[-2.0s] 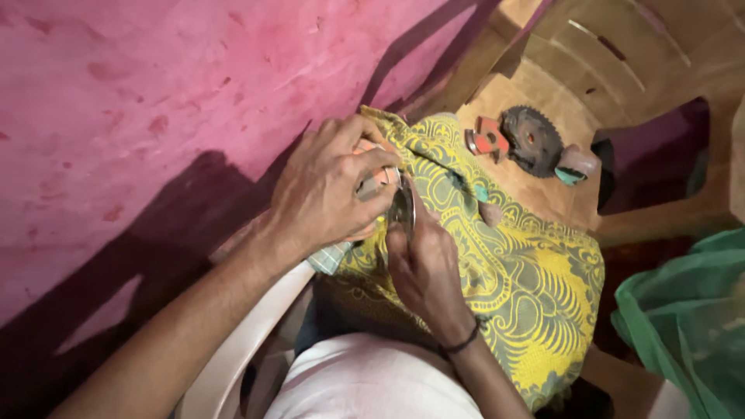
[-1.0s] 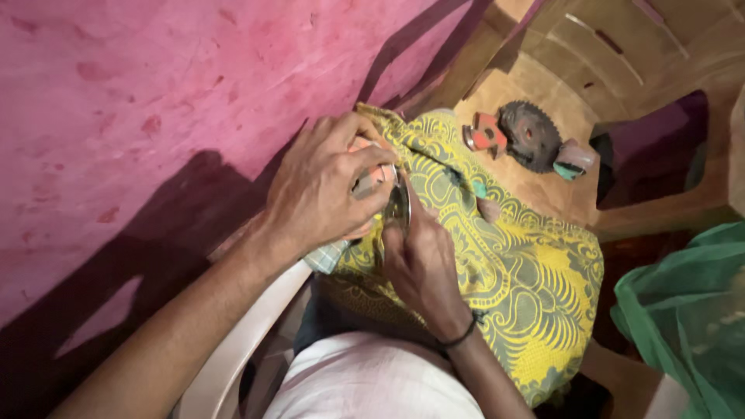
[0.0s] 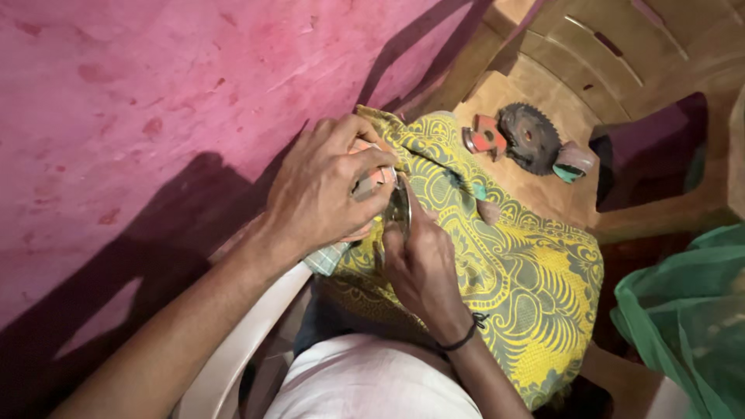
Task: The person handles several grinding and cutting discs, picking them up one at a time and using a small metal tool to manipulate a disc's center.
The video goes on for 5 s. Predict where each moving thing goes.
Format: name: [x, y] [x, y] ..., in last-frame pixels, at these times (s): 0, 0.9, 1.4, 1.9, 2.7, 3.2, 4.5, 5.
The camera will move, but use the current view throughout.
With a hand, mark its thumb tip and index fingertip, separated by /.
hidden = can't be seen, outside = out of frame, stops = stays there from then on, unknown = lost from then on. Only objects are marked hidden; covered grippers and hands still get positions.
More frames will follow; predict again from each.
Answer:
round grinding disc: [400, 206] [400, 196] [401, 198] [399, 198] [416, 210] [425, 209] [404, 220] [399, 221]
left hand: [387, 182]/[391, 159] [385, 183]/[388, 163] [388, 180]/[389, 162] [387, 183]/[392, 162] [392, 211]/[389, 146] [374, 236]/[390, 135] [385, 236]/[391, 169] [379, 205]/[385, 168]
right hand: [396, 222]/[401, 158] [395, 228]/[403, 167] [395, 225]/[404, 162] [395, 222]/[401, 160] [410, 218]/[417, 180] [421, 221]/[429, 182] [403, 240]/[401, 194] [397, 241]/[394, 192]

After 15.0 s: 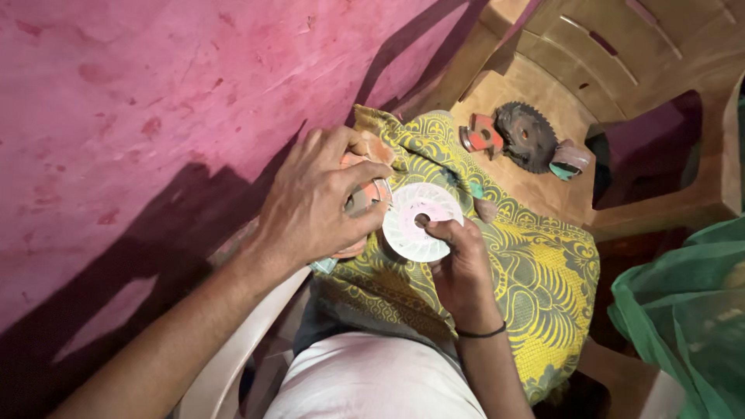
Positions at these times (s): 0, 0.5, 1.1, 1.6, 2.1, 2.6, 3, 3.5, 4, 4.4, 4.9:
round grinding disc: [423, 221] [423, 225] [434, 226] [433, 215] [423, 227] [398, 232] [389, 230] [387, 230] [429, 221] [435, 225] [437, 227]
right hand: [438, 224]/[425, 208] [429, 226]/[419, 212] [449, 217]/[443, 217] [450, 211]/[430, 206] [431, 227]/[418, 196] [404, 225]/[397, 189] [414, 215]/[412, 185] [373, 247]/[408, 203] [446, 212]/[449, 199] [449, 211]/[445, 199] [440, 214]/[434, 201]

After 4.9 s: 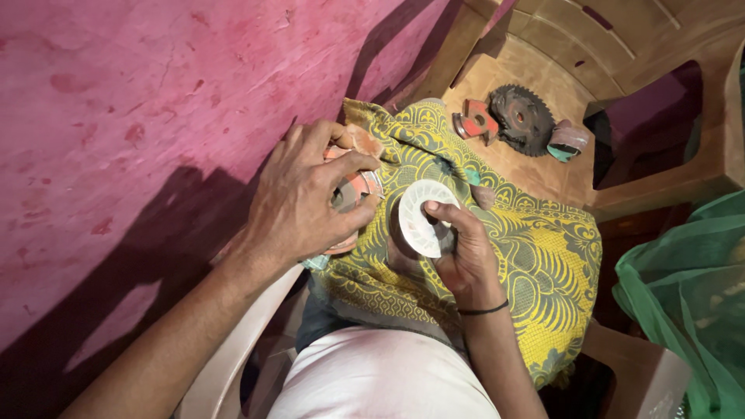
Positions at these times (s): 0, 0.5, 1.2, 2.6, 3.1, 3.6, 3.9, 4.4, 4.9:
round grinding disc: [428, 218] [430, 213] [447, 209] [417, 208] [399, 215] [391, 213] stops
right hand: [433, 204]/[427, 191] [444, 206]/[443, 201] [454, 201]/[452, 184] [410, 222]/[402, 201] [381, 242]/[375, 250] [370, 240]/[362, 229] [376, 241]/[365, 233] [382, 236]/[378, 243] [377, 231]/[374, 235]

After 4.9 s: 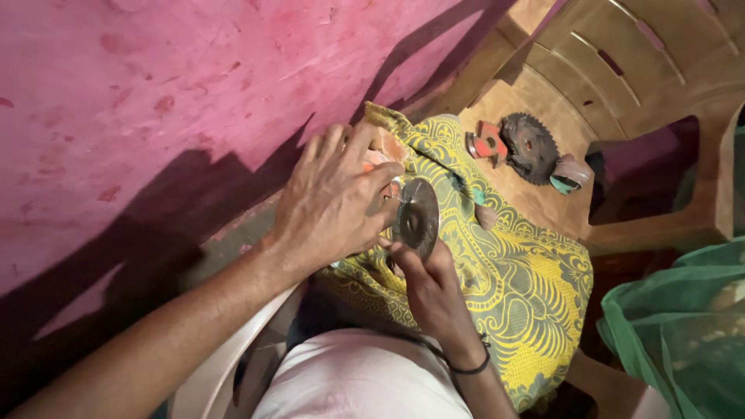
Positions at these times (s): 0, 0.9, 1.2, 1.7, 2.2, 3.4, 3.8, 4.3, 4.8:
round grinding disc: [416, 220] [410, 219] [407, 221] [403, 218] [404, 221] [404, 221] [400, 215] [402, 219] [399, 212]

